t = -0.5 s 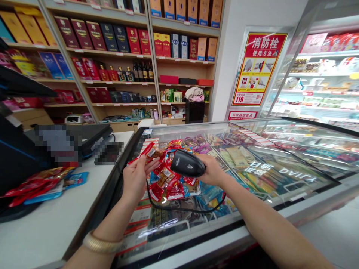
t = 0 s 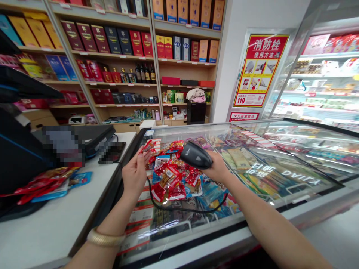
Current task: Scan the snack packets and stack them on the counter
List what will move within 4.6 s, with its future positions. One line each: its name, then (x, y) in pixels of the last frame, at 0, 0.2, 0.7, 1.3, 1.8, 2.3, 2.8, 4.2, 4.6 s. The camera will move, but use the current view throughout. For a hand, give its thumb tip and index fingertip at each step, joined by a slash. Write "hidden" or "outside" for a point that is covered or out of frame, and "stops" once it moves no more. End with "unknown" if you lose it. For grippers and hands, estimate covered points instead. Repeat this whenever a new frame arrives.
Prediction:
black barcode scanner: (196, 155) (198, 153) (197, 155) (196, 155) (196, 156) (192, 162) (189, 166) (193, 160) (193, 161)
red snack packet: (145, 150) (143, 157) (143, 159) (143, 159) hidden hidden hidden hidden hidden
red snack packet: hidden hidden hidden (65, 170) (106, 146) (149, 157) (149, 158) hidden hidden
left hand: (143, 154)/(148, 151) (153, 162)/(156, 153) (120, 162)/(113, 153) (67, 168)/(46, 178) (104, 149)/(111, 143) (150, 153)/(146, 155) (152, 154)/(147, 159) (64, 176)/(50, 178) (58, 178)/(51, 178)
right hand: (196, 166)/(197, 161) (200, 163)/(198, 159) (202, 165)/(199, 161) (201, 166)/(198, 161) (196, 166)/(195, 161) (197, 170)/(194, 163) (196, 174)/(190, 165) (198, 169)/(196, 164) (198, 169)/(195, 163)

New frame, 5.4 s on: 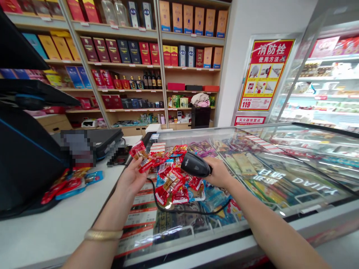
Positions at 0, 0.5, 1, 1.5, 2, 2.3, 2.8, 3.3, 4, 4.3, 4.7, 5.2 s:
black barcode scanner: (196, 165) (191, 174) (191, 172) (195, 166) (196, 165) (196, 166) (195, 166) (195, 167) (193, 169) (193, 168) (196, 165) (198, 163)
red snack packet: (142, 157) (150, 160) (153, 161) (158, 158) hidden hidden hidden hidden hidden hidden hidden hidden
red snack packet: hidden hidden hidden hidden hidden hidden (81, 177) (89, 162) (148, 158) (150, 158) (154, 159) (157, 164)
left hand: (144, 159)/(142, 152) (152, 164)/(149, 158) (156, 165)/(153, 159) (155, 165)/(161, 162) (141, 163)/(142, 152) (97, 167)/(79, 163) (85, 179)/(76, 179) (81, 165)/(83, 166) (149, 156)/(146, 155) (152, 156)/(148, 155) (151, 156)/(150, 158) (163, 165)/(158, 164)
right hand: (199, 173)/(196, 167) (196, 181)/(193, 176) (195, 181)/(193, 174) (199, 174)/(197, 170) (200, 173)/(197, 168) (201, 174)/(198, 169) (201, 175)/(197, 170) (198, 174)/(194, 167) (198, 177)/(195, 171) (198, 177)/(197, 172) (198, 174)/(197, 169) (200, 172)/(196, 164)

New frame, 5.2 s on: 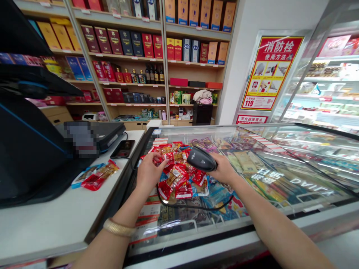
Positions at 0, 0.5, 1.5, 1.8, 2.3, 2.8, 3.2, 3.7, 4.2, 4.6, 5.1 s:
black barcode scanner: (201, 159) (201, 159) (199, 163) (197, 166) (197, 167) (202, 159) (202, 158) (200, 160) (199, 159) (200, 159) (199, 163)
red snack packets: (101, 176) (99, 175) (139, 159) (153, 156) (158, 157) (157, 156) (153, 158) (149, 164) (149, 164) hidden hidden
blue snack packet: (85, 177) (85, 177) (85, 177) (85, 177) (85, 177) (85, 177) (85, 177) (93, 173) (116, 160) (141, 146) (157, 150)
left hand: (166, 160)/(161, 158) (125, 167)/(110, 163) (143, 156)/(141, 150) (158, 158)/(154, 153) (162, 160)/(160, 154) (150, 159)/(155, 153) (148, 160)/(150, 150) (109, 166)/(103, 166) unknown
right hand: (203, 168)/(200, 159) (203, 168)/(201, 161) (201, 172)/(198, 163) (200, 175)/(197, 167) (198, 176)/(197, 169) (202, 168)/(201, 161) (202, 167)/(200, 160) (202, 168)/(201, 164) (201, 168)/(201, 163) (202, 168)/(201, 163) (201, 171)/(200, 165)

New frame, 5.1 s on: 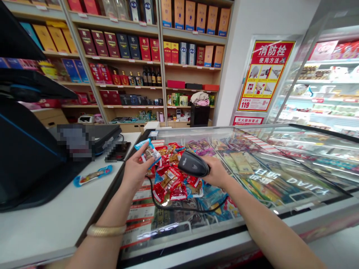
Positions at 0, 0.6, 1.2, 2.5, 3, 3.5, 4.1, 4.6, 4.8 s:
black barcode scanner: (194, 164) (190, 170) (196, 161) (197, 157) (197, 159) (192, 168) (191, 168) (191, 168) (196, 161)
blue snack packet: (148, 152) (158, 155) (162, 152) (177, 155) stops
blue snack packet: (93, 176) (93, 176) (93, 176) (100, 167) (153, 150) (159, 155) (162, 156) (161, 156) (161, 150)
left hand: (157, 156)/(149, 143) (163, 165)/(160, 147) (165, 161)/(157, 140) (102, 161)/(96, 166) (153, 154)/(151, 147) (163, 158)/(161, 150) (165, 159)/(164, 151) (165, 160)/(163, 151) (161, 159)/(162, 149)
right hand: (196, 173)/(194, 166) (196, 178)/(192, 170) (198, 169)/(197, 163) (200, 167)/(199, 161) (199, 168)/(198, 163) (196, 175)/(193, 169) (197, 176)/(194, 171) (196, 176)/(193, 169) (199, 170)/(197, 163)

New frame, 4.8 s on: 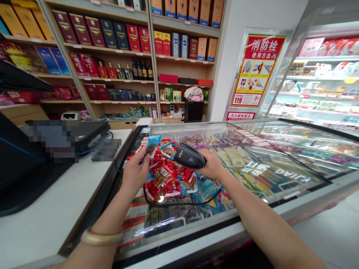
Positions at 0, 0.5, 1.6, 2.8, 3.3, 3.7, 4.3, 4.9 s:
black barcode scanner: (190, 157) (196, 149) (187, 148) (187, 151) (184, 154) (181, 157) (177, 162) (175, 164)
blue snack packet: (151, 147) (165, 158) (165, 158) (165, 158) (165, 158) hidden hidden hidden
red snack packet: hidden hidden (135, 162) (133, 154) (135, 146) (130, 153) (135, 152) (138, 153)
left hand: (153, 156)/(154, 146) (157, 163)/(165, 153) (139, 171)/(141, 157) (140, 163)/(138, 154) (131, 152)/(136, 149) (132, 150)/(130, 153) (142, 155)/(139, 150) (142, 153)/(140, 151)
right hand: (193, 166)/(191, 159) (198, 159)/(197, 152) (191, 158)/(190, 148) (190, 159)/(189, 153) (186, 162)/(185, 156) (184, 165)/(183, 158) (182, 170)/(179, 162) (180, 172)/(178, 165)

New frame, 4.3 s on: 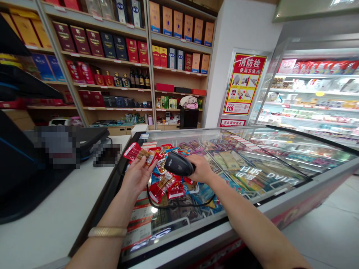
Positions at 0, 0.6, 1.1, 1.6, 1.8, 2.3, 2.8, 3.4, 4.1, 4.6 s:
red snack packet: (142, 155) (145, 155) (108, 173) (70, 191) stops
clear pale-blue snack packet: hidden hidden hidden hidden hidden hidden hidden (134, 156) (143, 150) (148, 151)

